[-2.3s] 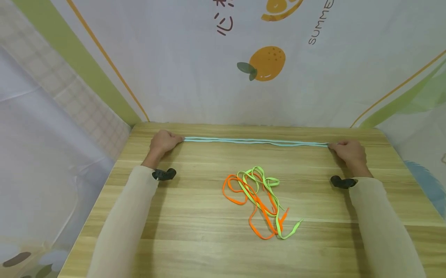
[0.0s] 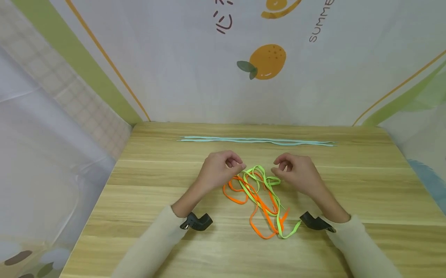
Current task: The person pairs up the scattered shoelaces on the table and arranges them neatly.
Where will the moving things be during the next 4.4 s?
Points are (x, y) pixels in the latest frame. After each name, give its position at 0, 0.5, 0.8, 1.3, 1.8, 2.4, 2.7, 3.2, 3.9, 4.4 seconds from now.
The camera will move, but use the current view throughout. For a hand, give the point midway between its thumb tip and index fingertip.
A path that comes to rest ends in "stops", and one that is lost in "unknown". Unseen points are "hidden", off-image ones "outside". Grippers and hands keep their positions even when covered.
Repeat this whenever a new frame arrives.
orange shoelace: (250, 192) (250, 192) (250, 192) (253, 193) (255, 191) (254, 185) (255, 182) (259, 176) (266, 170) (266, 162)
left hand: (239, 167) (242, 173) (244, 181) (249, 189) (251, 195) (244, 190) (238, 186) (228, 179) (216, 176) (201, 166)
right hand: (272, 168) (265, 185) (258, 193) (257, 200) (258, 196) (260, 192) (266, 188) (284, 184) (311, 172) (324, 164)

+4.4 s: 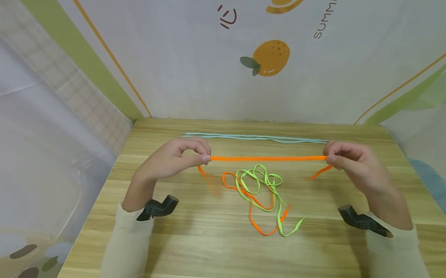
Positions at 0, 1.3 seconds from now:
orange shoelace: (268, 159) (264, 143)
left hand: (204, 163) (178, 143)
right hand: (327, 162) (345, 149)

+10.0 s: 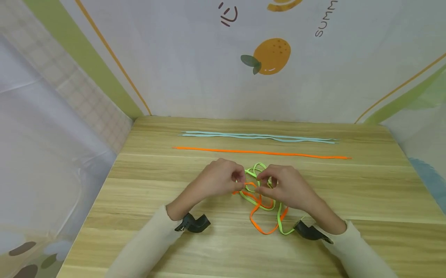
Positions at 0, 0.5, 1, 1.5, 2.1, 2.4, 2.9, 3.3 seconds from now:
orange shoelace: (252, 186) (255, 186) (264, 184) (273, 180) (269, 161) (269, 154) (267, 146) hidden
left hand: (238, 186) (244, 189) (244, 193) (234, 189) (210, 164) (202, 156) (190, 147) unknown
right hand: (253, 188) (255, 194) (278, 188) (309, 182) (324, 167) (332, 160) (341, 151) unknown

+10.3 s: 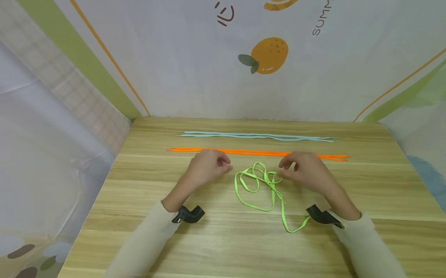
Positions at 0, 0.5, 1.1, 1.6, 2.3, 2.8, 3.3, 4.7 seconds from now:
neon green shoelace: (256, 188) (255, 188) (255, 185) (258, 185) (270, 178) (267, 167) (267, 154) (264, 147)
left hand: (226, 167) (233, 178) (241, 189) (246, 191) (242, 185) (220, 169) (202, 154) (178, 142)
right hand: (276, 173) (265, 181) (256, 185) (261, 190) (292, 179) (311, 174) (329, 161) (347, 153)

